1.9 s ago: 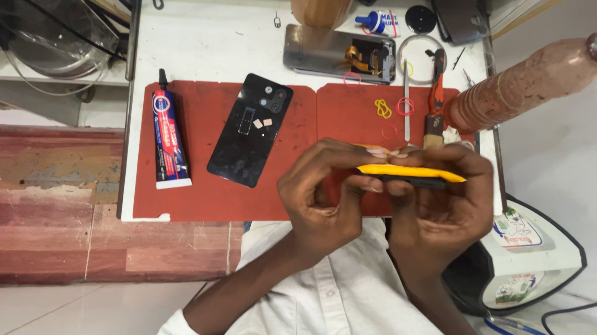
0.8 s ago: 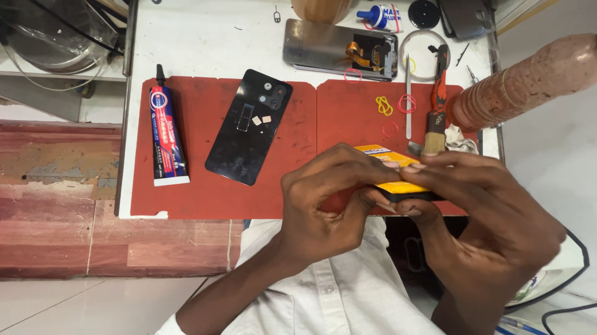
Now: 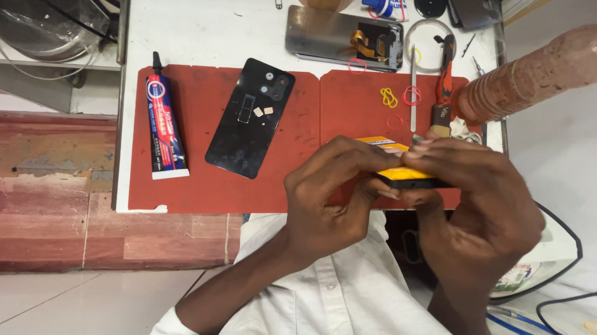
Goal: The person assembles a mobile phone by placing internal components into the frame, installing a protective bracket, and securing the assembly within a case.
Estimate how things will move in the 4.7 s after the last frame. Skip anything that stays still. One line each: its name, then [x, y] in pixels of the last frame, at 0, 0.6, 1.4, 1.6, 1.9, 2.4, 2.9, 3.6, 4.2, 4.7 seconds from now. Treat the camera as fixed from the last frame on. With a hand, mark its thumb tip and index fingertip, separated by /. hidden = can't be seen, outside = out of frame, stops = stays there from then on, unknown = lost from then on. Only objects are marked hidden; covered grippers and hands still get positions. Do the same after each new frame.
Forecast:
yellow Meetoo padded pouch: [396, 160] [412, 154] [408, 167] [405, 165] [415, 153] [429, 149] [407, 150] [400, 146] [403, 159] [408, 164]
black smartphone with exposed battery: [406, 182] [422, 176] [412, 173] [410, 171] [406, 170] [411, 170] [408, 167] [403, 164] [405, 177] [415, 184]
left hand: [372, 174]/[388, 161] [378, 175]/[395, 142] [396, 190]/[414, 156] [404, 193]/[411, 160] [383, 175]/[399, 144] [387, 174]/[407, 139] [391, 171]/[377, 167] [356, 172]/[383, 134] [354, 198]/[394, 142] [371, 180]/[398, 145]
right hand: [402, 177]/[425, 156] [410, 178]/[429, 144] [450, 186]/[430, 166] [442, 185]/[426, 165] [404, 166]/[442, 142] [423, 168]/[451, 154] [425, 175]/[455, 159] [418, 166]/[444, 156] [417, 177]/[444, 171] [413, 192]/[417, 152]

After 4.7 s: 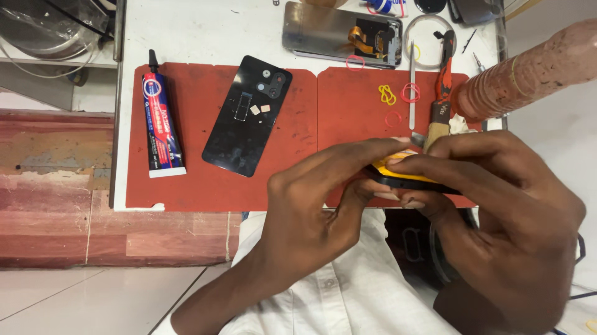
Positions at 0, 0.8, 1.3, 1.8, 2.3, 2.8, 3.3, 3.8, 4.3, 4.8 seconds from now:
yellow Meetoo padded pouch: [403, 163] [397, 170] [392, 165] [401, 166] [459, 157] [464, 142] [412, 156] [383, 154] [376, 159] [369, 163]
black smartphone with exposed battery: [410, 183] [407, 182] [390, 186] [413, 187] [454, 167] [460, 152] [406, 166] [380, 162] [372, 167] [367, 174]
left hand: [366, 180]/[392, 144] [364, 171]/[374, 158] [364, 183]/[362, 176] [365, 175]/[363, 168] [386, 169]/[400, 150] [396, 153]/[391, 155] [405, 181]/[371, 162] [389, 169]/[372, 151] [375, 179]/[371, 153] [327, 185]/[333, 158]
right hand: [409, 191]/[412, 151] [401, 181]/[416, 150] [394, 180]/[410, 161] [400, 197]/[418, 152] [480, 171]/[504, 147] [447, 160]/[473, 135] [433, 163]/[432, 141] [423, 158]/[426, 143] [408, 161]/[405, 141] [404, 168]/[404, 149]

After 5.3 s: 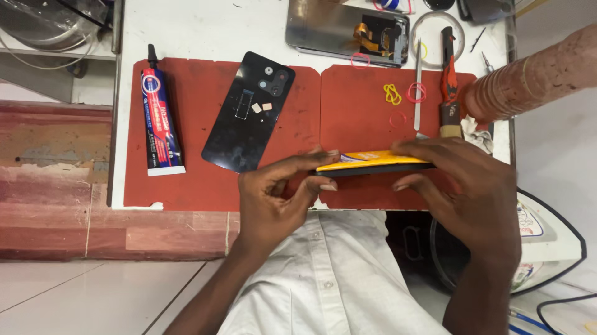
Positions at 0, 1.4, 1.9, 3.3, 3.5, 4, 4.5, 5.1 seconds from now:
yellow Meetoo padded pouch: [371, 160] [389, 194] [391, 194] [362, 109] [347, 123] [353, 141] [294, 107] [311, 131]
black smartphone with exposed battery: [371, 170] [383, 223] [390, 234] [374, 119] [367, 130] [374, 146] [400, 135] [400, 132]
black plastic phone frame: hidden hidden hidden [374, 119] [367, 130] [376, 146] hidden hidden
left hand: [324, 174]/[333, 153] [408, 238]/[393, 192] [405, 243]/[401, 204] [325, 116]/[341, 60] [349, 134]/[335, 64] [370, 156]/[335, 73] [262, 103]/[239, 52] [286, 116]/[269, 75]
right hand: [413, 170]/[404, 142] [374, 180]/[368, 161] [380, 183]/[367, 165] [380, 140]/[427, 78] [388, 133]/[386, 80] [387, 153]/[355, 122] [452, 133]/[383, 100] [457, 118]/[377, 106]

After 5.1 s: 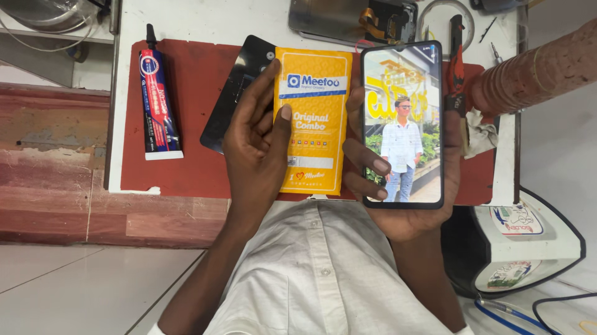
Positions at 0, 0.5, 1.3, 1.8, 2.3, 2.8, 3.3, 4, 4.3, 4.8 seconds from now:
yellow Meetoo padded pouch: [312, 123] [318, 128] [322, 124] [288, 102] [373, 76] [386, 136] [378, 140] [340, 121] [357, 138] [368, 147]
black smartphone with exposed battery: [402, 126] [399, 126] [404, 126] [408, 127] [403, 134] [392, 148] [396, 142] [401, 135] [441, 132] [350, 121]
black plastic phone frame: hidden hidden hidden hidden hidden hidden hidden hidden [441, 132] [350, 121]
left hand: [287, 108]/[272, 65] [303, 117]/[300, 78] [315, 131]/[308, 86] [300, 140]/[263, 77] [328, 154]/[363, 127] [362, 148]/[363, 157] [355, 157]/[361, 113] [305, 90]/[291, 50] [345, 95]/[344, 58] [356, 98]/[338, 74]
right hand: [461, 112]/[380, 98] [448, 112]/[377, 85] [452, 114]/[386, 89] [458, 109]/[382, 81] [443, 121]/[405, 97] [450, 140]/[378, 108] [446, 129]/[372, 108] [438, 139]/[390, 113] [430, 144]/[471, 75] [394, 156]/[454, 64]

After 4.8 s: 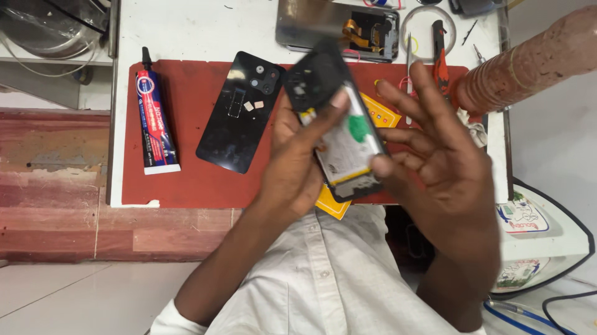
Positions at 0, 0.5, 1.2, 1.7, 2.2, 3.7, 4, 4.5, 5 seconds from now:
black smartphone with exposed battery: [336, 126] [298, 109] [284, 115] [280, 114] [290, 120] [351, 153] [359, 155] [356, 161] [314, 145]
black plastic phone frame: [336, 126] [298, 109] [284, 115] [280, 114] [290, 120] [351, 153] [359, 155] [356, 161] [314, 145]
left hand: [339, 104]/[323, 83] [302, 107]/[266, 75] [322, 128]/[231, 72] [318, 125]/[247, 79] [330, 135]/[269, 81] [376, 163]/[351, 119] [374, 171]/[364, 96] [358, 186]/[350, 105] [321, 126]/[308, 80]
right hand: [376, 156]/[426, 68] [368, 176]/[393, 159] [371, 168]/[386, 153] [365, 166]/[377, 146] [356, 165]/[369, 151] [371, 130]/[390, 100] [358, 142]/[384, 102] [371, 148]/[360, 128] [373, 121]/[390, 67]

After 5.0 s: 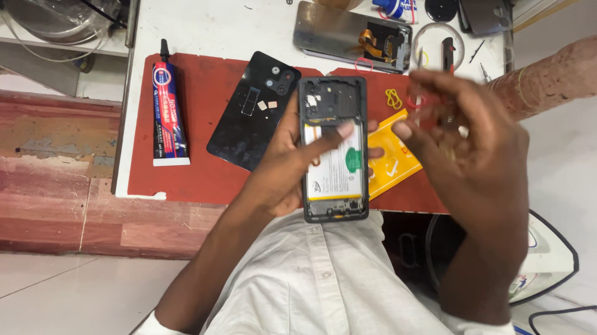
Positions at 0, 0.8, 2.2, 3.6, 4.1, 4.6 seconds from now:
yellow Meetoo padded pouch: [384, 158] [384, 152] [342, 141] [331, 114] stops
black smartphone with exposed battery: [334, 149] [329, 133] [332, 129] [311, 104] stops
black plastic phone frame: [334, 149] [329, 133] [332, 129] [311, 104] stops
left hand: [345, 130]/[330, 85] [332, 113]/[325, 70] [314, 94]/[279, 47] [263, 81]/[250, 43] [276, 78]/[262, 40] [276, 73]/[262, 33]
right hand: [397, 129]/[417, 79] [371, 178]/[396, 159] [376, 147]/[359, 122] [351, 180]/[358, 141] [362, 176]/[356, 146] [376, 173]/[367, 136]

